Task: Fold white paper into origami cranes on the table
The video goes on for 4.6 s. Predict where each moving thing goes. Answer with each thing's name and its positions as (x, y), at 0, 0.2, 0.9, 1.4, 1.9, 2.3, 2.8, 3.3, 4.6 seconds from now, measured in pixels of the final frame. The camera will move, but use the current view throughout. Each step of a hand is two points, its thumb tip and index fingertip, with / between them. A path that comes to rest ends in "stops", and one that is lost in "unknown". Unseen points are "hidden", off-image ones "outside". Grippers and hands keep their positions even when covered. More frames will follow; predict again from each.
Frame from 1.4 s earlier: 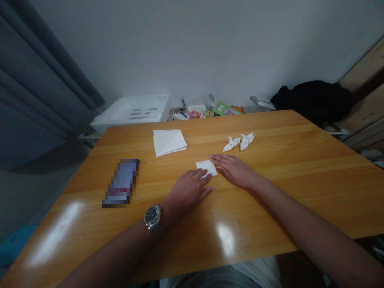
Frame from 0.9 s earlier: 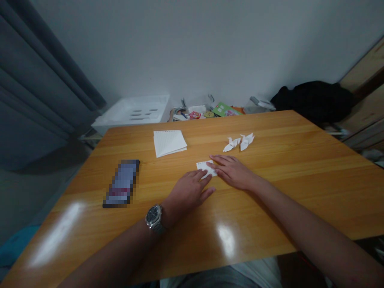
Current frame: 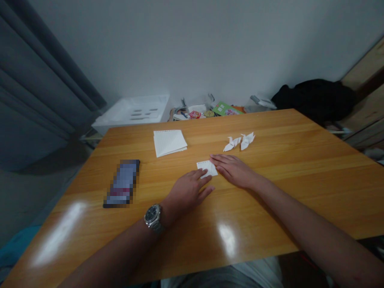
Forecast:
right hand: (218, 168)/(210, 160) (217, 168)/(209, 160) (217, 172)/(208, 164) (217, 169)/(208, 161) (217, 169)/(209, 161) (217, 169)/(209, 161) (215, 174)/(207, 160) (213, 181)/(204, 165) (213, 177)/(204, 165)

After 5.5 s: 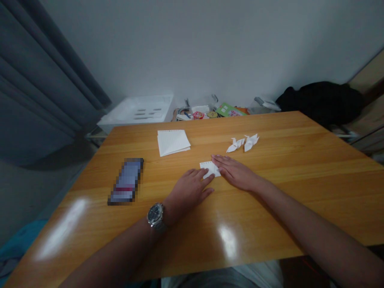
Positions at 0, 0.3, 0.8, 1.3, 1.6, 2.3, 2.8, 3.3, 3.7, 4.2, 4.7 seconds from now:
left hand: (213, 190)/(214, 177) (212, 189)/(214, 178) (210, 186)/(210, 174) (207, 182)/(207, 168) (207, 181)/(205, 167) (206, 181)/(207, 169) (207, 183)/(209, 169) (207, 183)/(209, 171) stops

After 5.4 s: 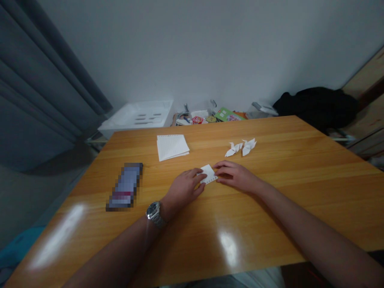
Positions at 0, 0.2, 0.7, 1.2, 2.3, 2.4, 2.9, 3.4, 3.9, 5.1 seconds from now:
left hand: (204, 184)/(207, 176) (204, 184)/(207, 177) (205, 185)/(207, 177) (205, 184)/(207, 177) (202, 175)/(202, 175) (203, 174)/(203, 174) (206, 180)/(209, 173) (210, 190)/(213, 178) (211, 191)/(213, 177) (207, 185)/(207, 174)
right hand: (218, 179)/(215, 178) (218, 178)/(215, 178) (218, 177)/(215, 179) (218, 178)/(214, 179) (217, 174)/(218, 174) (217, 173)/(218, 173) (220, 169)/(220, 171) (220, 171)/(220, 172) (220, 170)/(218, 167) (217, 183)/(209, 167)

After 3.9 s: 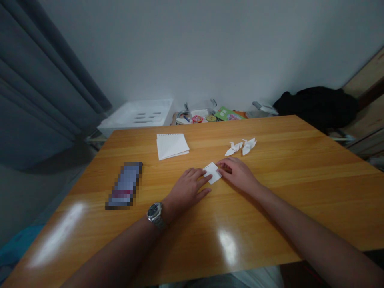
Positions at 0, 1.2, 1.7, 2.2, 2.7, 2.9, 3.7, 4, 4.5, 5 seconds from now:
left hand: (210, 190)/(213, 177) (206, 184)/(206, 173) (206, 185)/(206, 175) (206, 183)/(205, 177) (205, 181)/(205, 176) (206, 184)/(206, 177) (211, 195)/(213, 184) (212, 197)/(215, 185) stops
right hand: (219, 170)/(217, 166) (216, 182)/(209, 167) (218, 179)/(210, 171) (216, 180)/(208, 175) (216, 176)/(210, 173) (217, 175)/(213, 175) (220, 173)/(217, 175) (220, 173)/(217, 174) (217, 172)/(217, 171) (216, 171)/(218, 171)

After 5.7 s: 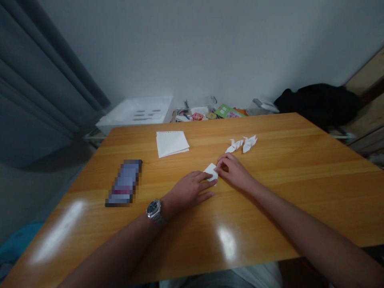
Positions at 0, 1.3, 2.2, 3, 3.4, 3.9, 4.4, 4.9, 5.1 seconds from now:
right hand: (217, 168)/(218, 169) (217, 168)/(218, 168) (217, 171)/(218, 169) (217, 176)/(218, 169) (219, 167)/(219, 168) (220, 165)/(219, 166) (216, 168)/(218, 166) stops

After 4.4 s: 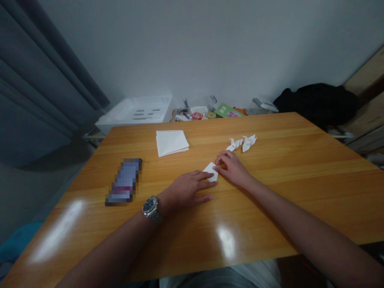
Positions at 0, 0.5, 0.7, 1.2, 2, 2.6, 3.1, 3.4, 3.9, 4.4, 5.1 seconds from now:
left hand: (212, 199)/(219, 184) (211, 197)/(217, 184) (212, 196)/(217, 184) (212, 195)/(216, 184) (211, 193)/(215, 181) (210, 188)/(212, 171) (209, 187)/(211, 172) (209, 186)/(211, 171) (208, 183)/(209, 173) (207, 180)/(206, 176) (206, 177)/(206, 175)
right hand: (215, 167)/(217, 165) (215, 166)/(217, 165) (215, 166)/(217, 165) (215, 166)/(217, 165) (217, 168)/(215, 164) (217, 174)/(211, 170) (217, 176)/(211, 169) (218, 174)/(211, 169) (215, 177)/(209, 174) stops

